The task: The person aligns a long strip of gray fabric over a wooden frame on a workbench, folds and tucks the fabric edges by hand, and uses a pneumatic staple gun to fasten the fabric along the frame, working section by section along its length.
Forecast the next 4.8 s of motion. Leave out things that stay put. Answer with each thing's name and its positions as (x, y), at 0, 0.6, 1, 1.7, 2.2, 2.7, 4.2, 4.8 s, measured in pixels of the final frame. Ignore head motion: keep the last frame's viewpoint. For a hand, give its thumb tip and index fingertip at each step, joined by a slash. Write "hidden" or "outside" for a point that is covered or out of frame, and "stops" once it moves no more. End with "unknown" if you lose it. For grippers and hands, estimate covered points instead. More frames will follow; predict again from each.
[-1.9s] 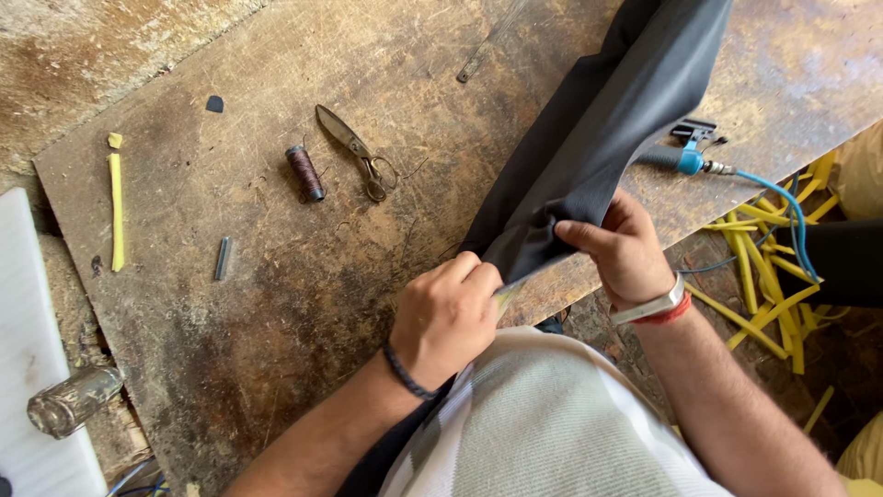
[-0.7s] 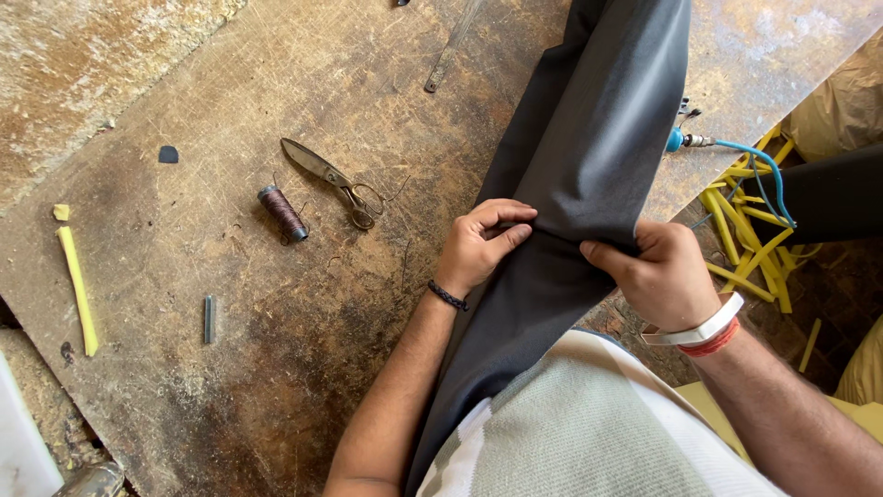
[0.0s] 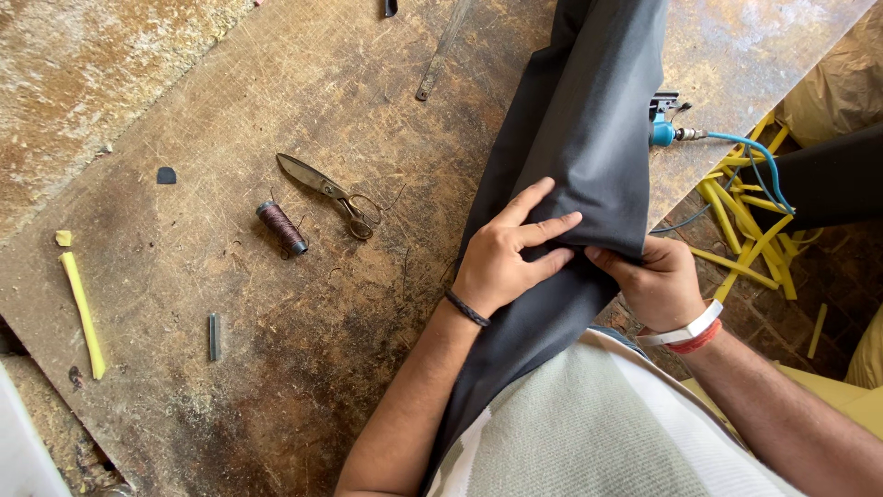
long wooden panel covered in gray fabric: (568, 193) (557, 192) (560, 197) (541, 179) (504, 153) (515, 123) (494, 161) (499, 151)
blue pneumatic staple gun: (664, 121) (664, 121) (664, 121) (664, 121) (664, 121) (625, 95) (536, 229) (620, 132)
left hand: (567, 254)/(573, 214) (560, 245)/(551, 249) (528, 247)/(537, 210) (519, 223)/(504, 175) (470, 218)/(429, 162) (456, 214)/(417, 162) (450, 209)/(414, 161) (459, 213)/(423, 168)
right hand: (595, 257)/(589, 244) (596, 249)/(571, 241) (583, 258)/(574, 260) (536, 254)/(529, 240) (463, 234)/(457, 232) (574, 164)/(589, 92) (513, 255)/(520, 252) (604, 163)/(604, 118)

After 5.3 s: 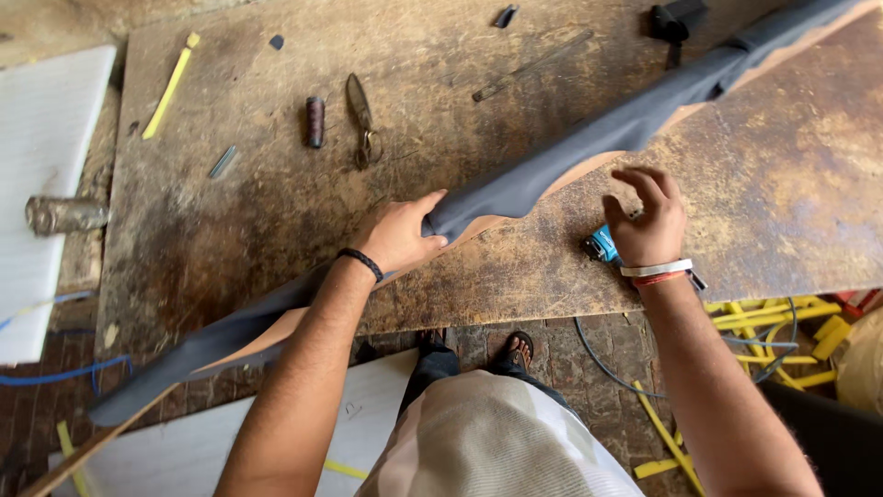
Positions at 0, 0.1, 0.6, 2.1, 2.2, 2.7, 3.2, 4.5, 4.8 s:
long wooden panel covered in gray fabric: (531, 186) (518, 185) (438, 200) (445, 217) (503, 196) (495, 193) (529, 180) (612, 131) (616, 127)
blue pneumatic staple gun: (614, 248) (614, 248) (614, 248) (614, 248) (614, 248) (614, 248) (614, 248) (697, 228) (756, 206)
left hand: (445, 243)/(445, 188) (447, 244)/(444, 195) (252, 324)/(194, 283) (115, 372)/(108, 358) (166, 355)/(161, 341) (308, 317)/(271, 302) (413, 280)/(369, 225) (600, 153)/(572, 122) (614, 145)/(592, 117)
right hand: (602, 204)/(610, 178) (544, 201)/(540, 171) (411, 222)/(408, 187) (463, 229)/(453, 185) (457, 230)/(449, 191) (434, 238)/(427, 205) (417, 242)/(409, 212) (687, 253)/(671, 232) (683, 224)/(683, 204)

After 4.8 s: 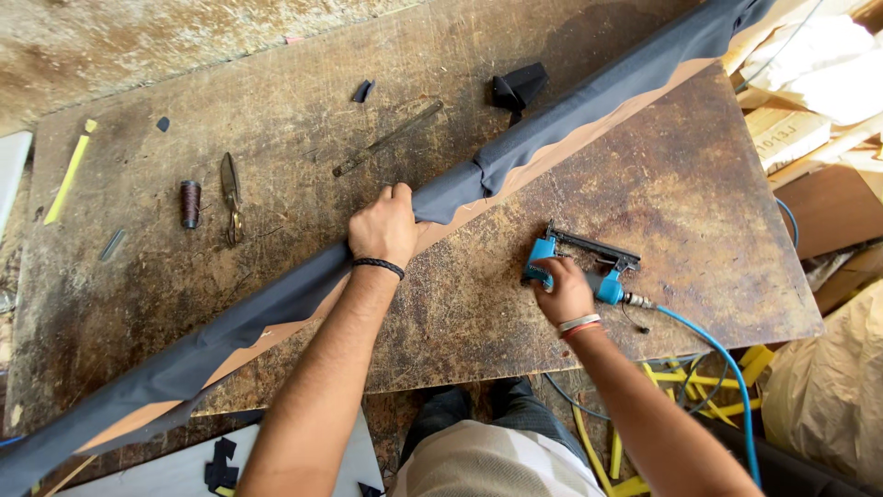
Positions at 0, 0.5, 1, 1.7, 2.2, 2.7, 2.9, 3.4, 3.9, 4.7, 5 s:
long wooden panel covered in gray fabric: (428, 210) (412, 263) (364, 362) outside outside outside outside (311, 325) (342, 285) (362, 289) (340, 292)
blue pneumatic staple gun: (579, 271) (556, 299) stops
left hand: (430, 225)/(402, 203) (388, 305)/(350, 293) (291, 448)/(232, 453) outside outside outside outside/(146, 481) (324, 298)/(329, 283) (412, 330)/(419, 324) (351, 290)/(370, 271) (346, 293)/(359, 277)
right hand: (535, 282)/(535, 262) (454, 250)/(424, 235) (417, 338)/(427, 295) outside unknown

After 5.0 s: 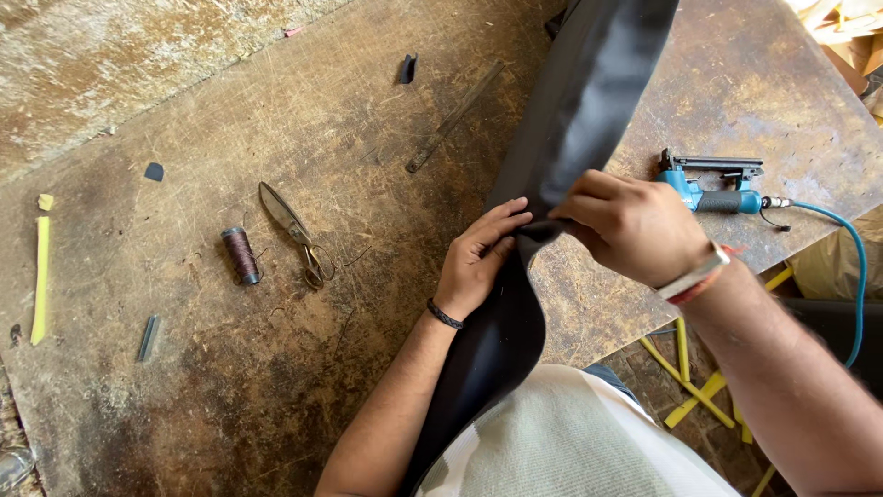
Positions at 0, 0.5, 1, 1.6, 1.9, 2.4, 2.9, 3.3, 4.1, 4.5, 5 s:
long wooden panel covered in gray fabric: (524, 235) (536, 241) (555, 257) (558, 266) (560, 266) (548, 259) (542, 253) (545, 261) (551, 258) (537, 262) (558, 273)
left hand: (515, 239)/(529, 215) (540, 259)/(545, 228) (594, 288)/(597, 258) (562, 274)/(560, 249) (541, 252)/(545, 238) (558, 260)/(556, 234) (564, 256)/(558, 255) (567, 261)/(551, 271) (564, 314)/(575, 262) (492, 266)/(485, 245) (476, 261)/(474, 248)
right hand: (563, 227)/(558, 213) (623, 252)/(626, 245) (704, 300)/(701, 304) (642, 270)/(643, 268) (598, 278)/(594, 275) (592, 276)/(589, 258) (608, 276)/(610, 287) (630, 225)/(631, 250) (605, 273)/(619, 298) (582, 274)/(578, 283) (631, 300)/(620, 300)

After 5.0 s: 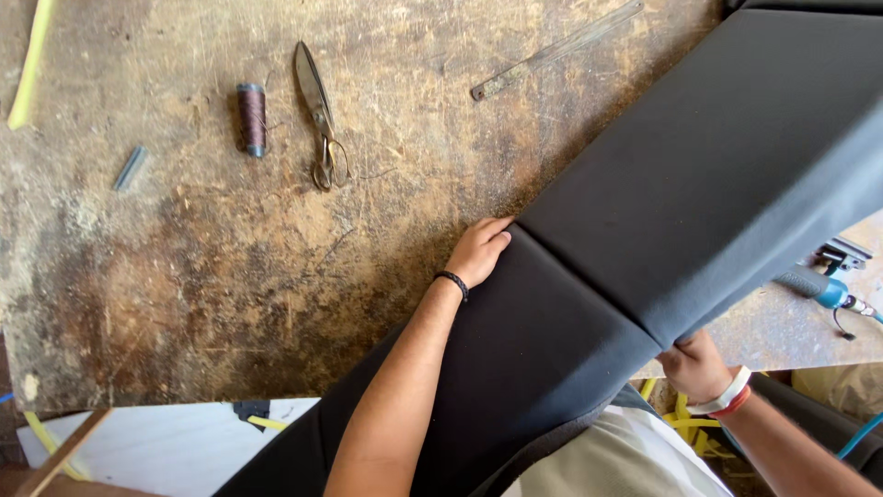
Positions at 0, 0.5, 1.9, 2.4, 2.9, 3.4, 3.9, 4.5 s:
left hand: (507, 235)/(511, 219) (485, 236)/(501, 223) (569, 292)/(577, 263) (584, 258)/(579, 264) (604, 294)/(589, 281) (592, 295)/(583, 280) (603, 285)/(589, 285) (696, 202)/(713, 94)
right hand: (648, 341)/(637, 336) (643, 356)/(634, 352) (609, 302)/(622, 324) (670, 346)/(652, 365) (656, 290)/(665, 277) (599, 311)/(600, 345) (698, 315)/(672, 338) (595, 290)/(599, 333)

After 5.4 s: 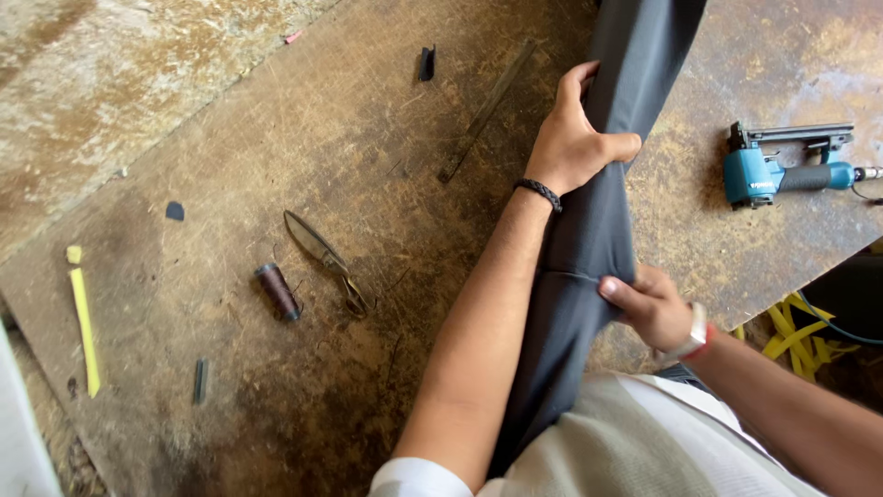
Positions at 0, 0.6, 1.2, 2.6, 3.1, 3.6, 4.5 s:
long wooden panel covered in gray fabric: (586, 269) (499, 246) (497, 245) (491, 256) (488, 256) (491, 283) (485, 414)
blue pneumatic staple gun: (782, 167) (782, 167) (782, 167) (565, 256) (566, 214) (640, 204) (640, 204)
left hand: (634, 146)/(589, 65) (498, 235)/(454, 201) (486, 242)/(438, 208) (452, 243)/(429, 206) (484, 279)/(431, 220) (484, 292)/(450, 305) outside
right hand: (603, 282)/(587, 291) (497, 237)/(491, 252) (689, 203)/(721, 131) (534, 271)/(540, 265) (563, 242)/(567, 221) (599, 226)/(595, 209) (497, 405)/(448, 390)

